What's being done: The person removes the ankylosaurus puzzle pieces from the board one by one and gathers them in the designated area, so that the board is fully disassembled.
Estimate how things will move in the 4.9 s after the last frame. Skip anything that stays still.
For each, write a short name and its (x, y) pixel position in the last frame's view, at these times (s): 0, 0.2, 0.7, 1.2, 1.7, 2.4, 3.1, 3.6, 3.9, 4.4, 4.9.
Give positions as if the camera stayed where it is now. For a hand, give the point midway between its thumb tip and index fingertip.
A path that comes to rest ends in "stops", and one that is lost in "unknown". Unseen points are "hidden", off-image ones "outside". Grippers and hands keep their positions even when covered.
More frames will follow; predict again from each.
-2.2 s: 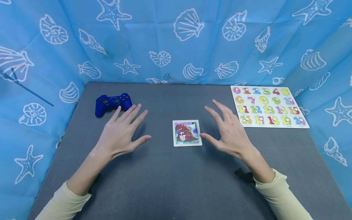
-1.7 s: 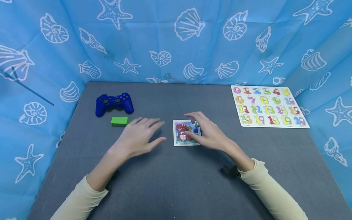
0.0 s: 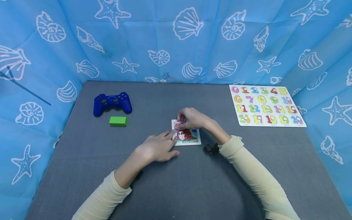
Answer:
pink and red corner puzzle piece: (178, 125) (178, 125) (179, 123) (196, 121) (204, 120) (203, 121) hidden hidden hidden hidden hidden
pink and red edge puzzle piece: (185, 125) (185, 125) (185, 125) (185, 125) (185, 125) (185, 125) (185, 125) (184, 124) (185, 123) (188, 123) (201, 121)
right hand: (181, 126) (181, 126) (183, 124) (200, 120) (209, 118) (206, 119) (188, 125) (185, 126) (185, 126) (188, 124) (202, 121)

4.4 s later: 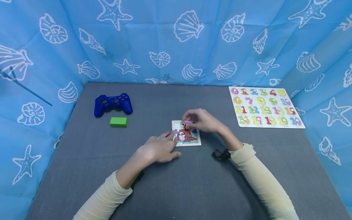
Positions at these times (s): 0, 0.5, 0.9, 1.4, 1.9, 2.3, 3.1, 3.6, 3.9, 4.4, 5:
pink and red edge puzzle piece: (188, 123) (201, 122) (211, 119) stops
white, green and purple corner puzzle piece: (192, 126) (192, 126) (192, 126) (192, 126) (192, 126) (192, 126) (192, 126) (192, 126) (192, 126) (201, 122) (220, 120)
right hand: (188, 125) (202, 122) (214, 119) (217, 120) (216, 120) (214, 120) (196, 126) (194, 129) (193, 128) (205, 122) (224, 119)

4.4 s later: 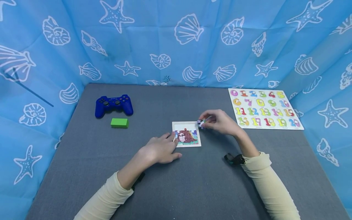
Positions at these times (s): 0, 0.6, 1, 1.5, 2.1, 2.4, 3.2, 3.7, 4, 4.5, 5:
white, green and purple corner puzzle piece: (201, 123) (220, 122) (221, 122) (221, 123) hidden hidden (222, 122) stops
blue and red edge puzzle piece with dinosaur face: (179, 134) (179, 134) (179, 134) (179, 134) (179, 134) (179, 134) (178, 133) (178, 134) (178, 134) (189, 132) (204, 131)
right hand: (205, 123) (223, 120) (225, 122) (225, 121) (217, 121) (207, 124) (181, 132) (181, 134) (181, 134) (193, 130) (208, 130)

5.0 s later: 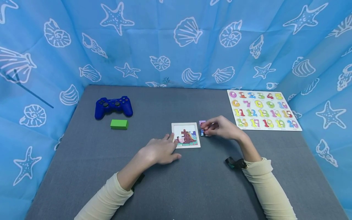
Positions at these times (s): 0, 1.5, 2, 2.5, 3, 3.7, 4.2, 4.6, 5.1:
dark red center puzzle piece: (186, 135) (186, 135) (186, 135) (185, 135) (186, 134) (186, 132) (187, 133) (187, 133) (197, 130)
right hand: (207, 131) (200, 132) (189, 134) (188, 134) (188, 134) (188, 137) (189, 132) (190, 132) (201, 129)

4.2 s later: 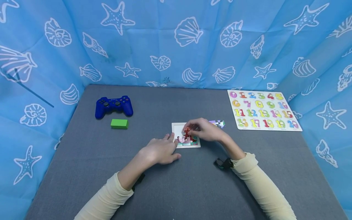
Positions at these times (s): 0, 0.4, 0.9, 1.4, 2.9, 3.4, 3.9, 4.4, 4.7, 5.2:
dark red center puzzle piece: (187, 133) (187, 132) (197, 130) (211, 131) (213, 133) stops
blue and purple edge puzzle piece with dinosaur tail: (193, 135) (193, 135) (193, 135) (193, 135) (193, 135) (192, 135) (192, 134) (192, 134) (197, 133) (217, 130)
right hand: (189, 132) (190, 132) (201, 129) (215, 129) (207, 129) (196, 134) (194, 136) (195, 136) (200, 135) (219, 132)

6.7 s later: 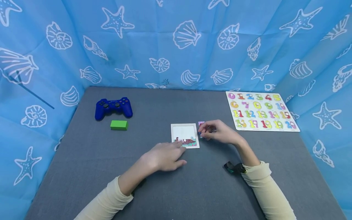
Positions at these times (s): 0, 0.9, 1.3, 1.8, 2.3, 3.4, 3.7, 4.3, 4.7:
green and red corner puzzle piece: (177, 141) (177, 142) (178, 141) (188, 138) (205, 141) (204, 145) (204, 145) hidden hidden
left hand: (189, 155) (194, 165) (194, 165) (194, 164) (194, 164) (195, 162) (194, 162) (187, 157) (183, 157)
right hand: (204, 134) (182, 141) (182, 139) (193, 135) (208, 138) (204, 141) (197, 141) (188, 143) (188, 144)

